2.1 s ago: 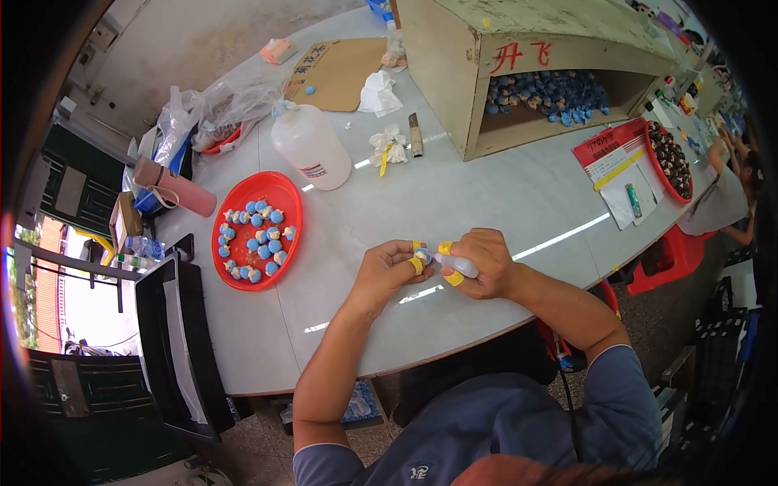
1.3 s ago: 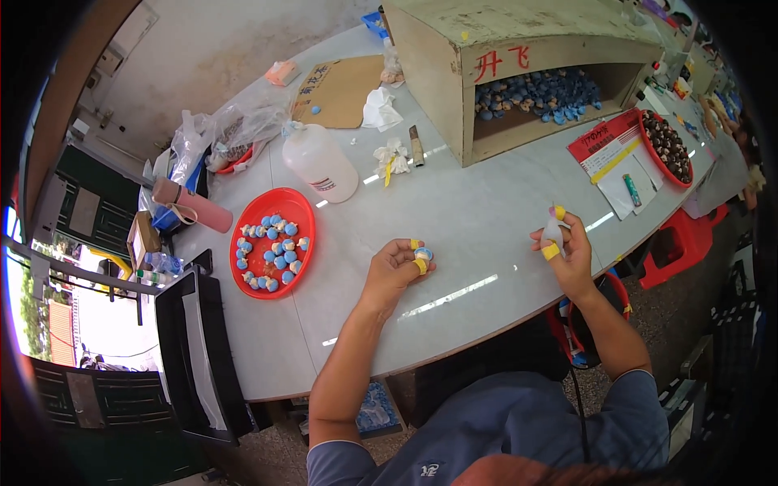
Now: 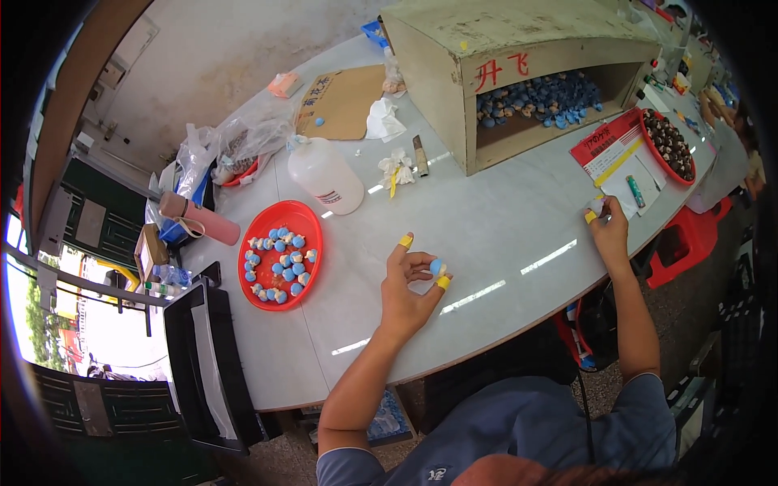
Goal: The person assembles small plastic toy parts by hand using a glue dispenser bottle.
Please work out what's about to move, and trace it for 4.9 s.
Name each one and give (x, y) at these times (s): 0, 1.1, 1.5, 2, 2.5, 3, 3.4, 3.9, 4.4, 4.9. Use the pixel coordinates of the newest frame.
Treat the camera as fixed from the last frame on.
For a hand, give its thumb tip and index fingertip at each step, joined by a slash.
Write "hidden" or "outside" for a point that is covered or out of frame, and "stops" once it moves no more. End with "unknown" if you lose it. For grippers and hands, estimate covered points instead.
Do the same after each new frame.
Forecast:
blue and cream toy head: (438, 267) (443, 265) (446, 267) (452, 264) (455, 265) (456, 263) (477, 258) (496, 241) outside hidden
left hand: (447, 276)/(409, 233) (451, 274)/(419, 238) (455, 274)/(423, 238) (444, 267)/(429, 239) (448, 271)/(429, 241) (447, 270)/(427, 239) (424, 256)/(437, 260) (409, 244)/(436, 253) (431, 254)/(429, 242) (427, 256)/(428, 244)
right hand: (589, 211)/(599, 201) (466, 277)/(458, 269) (467, 276)/(461, 269) (469, 271)/(467, 260) (469, 270)/(465, 254) (469, 270)/(469, 256) (480, 268)/(487, 248) (498, 254)/(504, 232) outside unknown

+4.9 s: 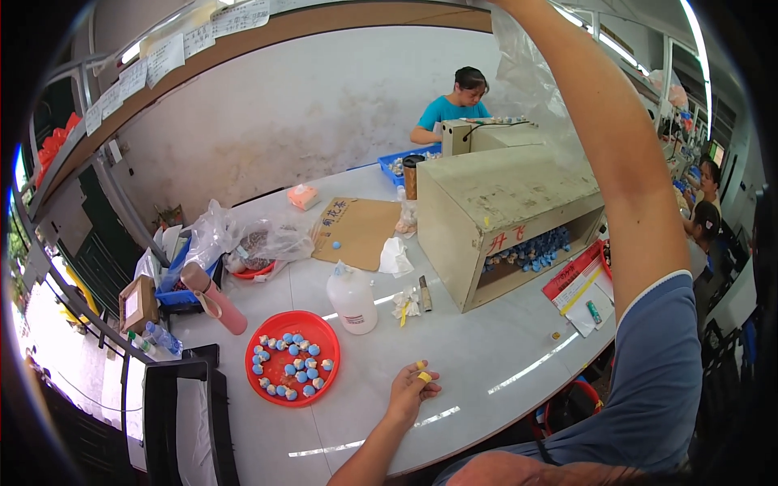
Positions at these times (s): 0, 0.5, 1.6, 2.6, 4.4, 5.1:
small translucent glue bottle: (556, 337) (556, 337) (556, 337) (554, 327) (480, 397) (475, 402)
blue and cream toy head: hidden hidden (452, 359) (440, 386) (448, 395) (445, 393)
left hand: (426, 372)/(425, 363) (420, 365)/(426, 368) (418, 363)/(433, 368) (445, 388)/(442, 376) (452, 397)/(450, 388) (450, 396)/(445, 386)
right hand: outside (535, 172)/(540, 165) (458, 361)/(461, 348) (546, 330)/(558, 320) (471, 400)/(476, 390) (469, 405)/(473, 393)

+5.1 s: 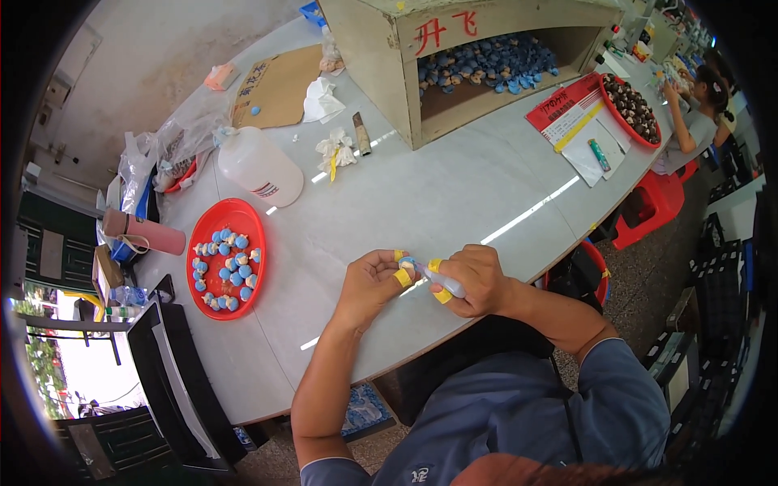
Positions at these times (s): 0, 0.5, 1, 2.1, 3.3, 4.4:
small translucent glue bottle: (444, 282) (446, 281) (450, 281) (490, 229) (572, 178) (572, 178)
blue and cream toy head: (407, 266) (410, 269) hidden (402, 261) (385, 249) (373, 241)
right hand: (437, 285)/(440, 268) (436, 281)/(439, 266) (439, 282)/(442, 267) (483, 238)/(488, 215) (462, 104)/(459, 85) (388, 236)/(379, 232)

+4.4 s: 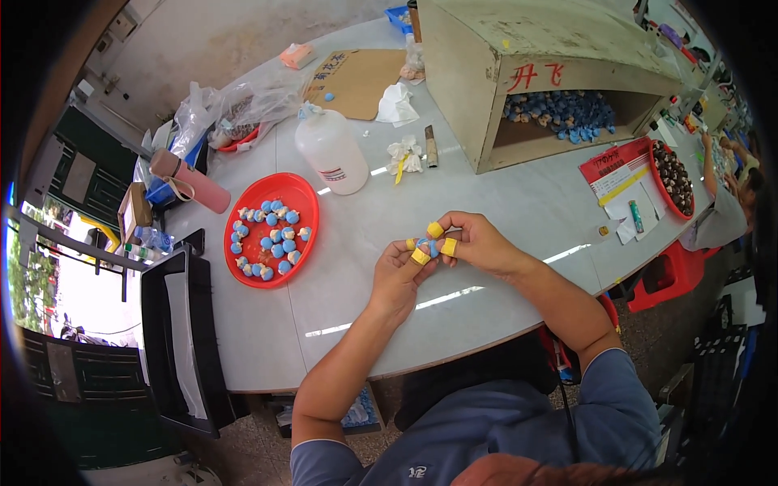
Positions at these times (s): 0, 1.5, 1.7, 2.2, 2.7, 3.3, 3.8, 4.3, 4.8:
blue and cream toy head: (422, 247) (437, 250) (437, 250) (436, 255) (436, 257) (440, 262) (440, 263) (418, 238) (428, 245)
small blue plastic toy part: (434, 247) (441, 246) (441, 246) (439, 249) (437, 252) hidden hidden (418, 235) (430, 243)
left hand: (424, 244)/(421, 241) (432, 248)/(433, 242) (432, 247)/(434, 243) (429, 242)/(439, 251) (428, 249)/(434, 254) (434, 252)/(435, 258) (435, 252)/(435, 258) (417, 237)/(413, 235) (425, 246)/(422, 239)
right hand: (439, 246)/(431, 240) (447, 245)/(445, 236) (444, 246)/(446, 237) (439, 247)/(448, 252) (439, 242)/(448, 256) (443, 244)/(449, 257) (443, 244)/(449, 256) (436, 242)/(433, 241) (441, 244)/(435, 237)

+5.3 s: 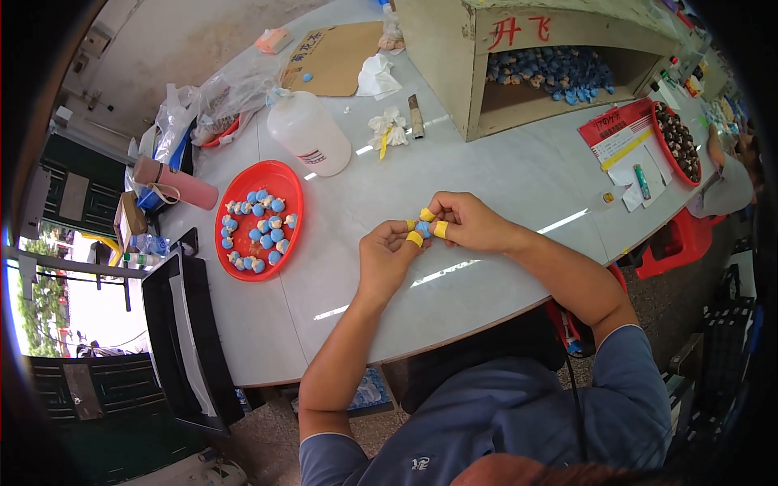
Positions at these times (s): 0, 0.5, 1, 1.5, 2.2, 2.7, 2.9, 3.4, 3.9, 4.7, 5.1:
left hand: (418, 233)/(418, 225) (419, 235)/(419, 226) (414, 228)/(413, 221) (419, 233)/(417, 226) (419, 235)/(417, 227) (417, 233)/(416, 227) (418, 235)/(417, 228) (417, 235)/(414, 224) (416, 232)/(416, 224) (410, 219)/(414, 219) (415, 226)/(418, 223)

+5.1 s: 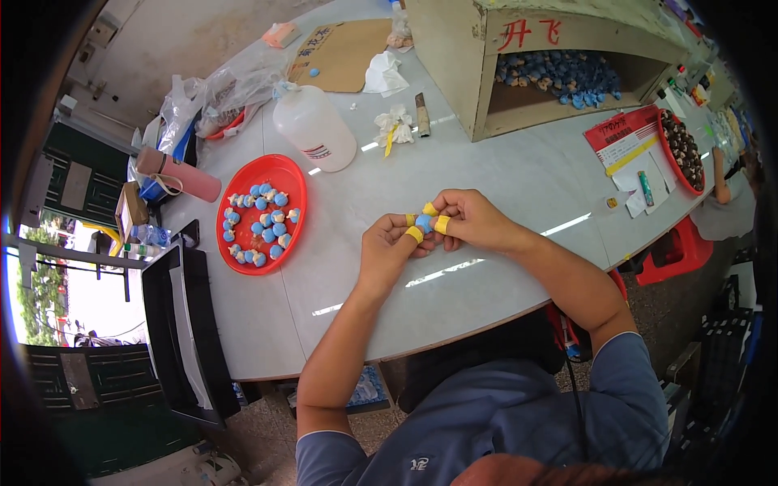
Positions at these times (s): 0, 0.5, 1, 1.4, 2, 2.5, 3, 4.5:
small translucent glue bottle: (611, 204) (611, 204) (611, 204) (611, 204) (611, 204) (611, 204) (607, 198) (475, 249)
blue and cream toy head: (423, 222) (405, 213) (277, 218) stops
small blue plastic toy part: (424, 220) (409, 209) hidden hidden hidden hidden hidden hidden
blue and cream toy head: hidden hidden hidden hidden (463, 188) (412, 219) (431, 237) (440, 247)
left hand: (417, 223)/(420, 220) (408, 211)/(405, 208) (308, 208)/(326, 194) (360, 204)/(377, 197) (429, 223)/(413, 198) (417, 227)/(413, 207) (435, 240)/(437, 231) (439, 249)/(444, 237)
right hand: (435, 221)/(430, 220) (436, 215)/(424, 204) (477, 153)/(472, 141) (504, 86)/(514, 65) (477, 177)/(469, 171) (492, 239)/(496, 214) (600, 192)/(617, 183) (463, 252)/(469, 238)

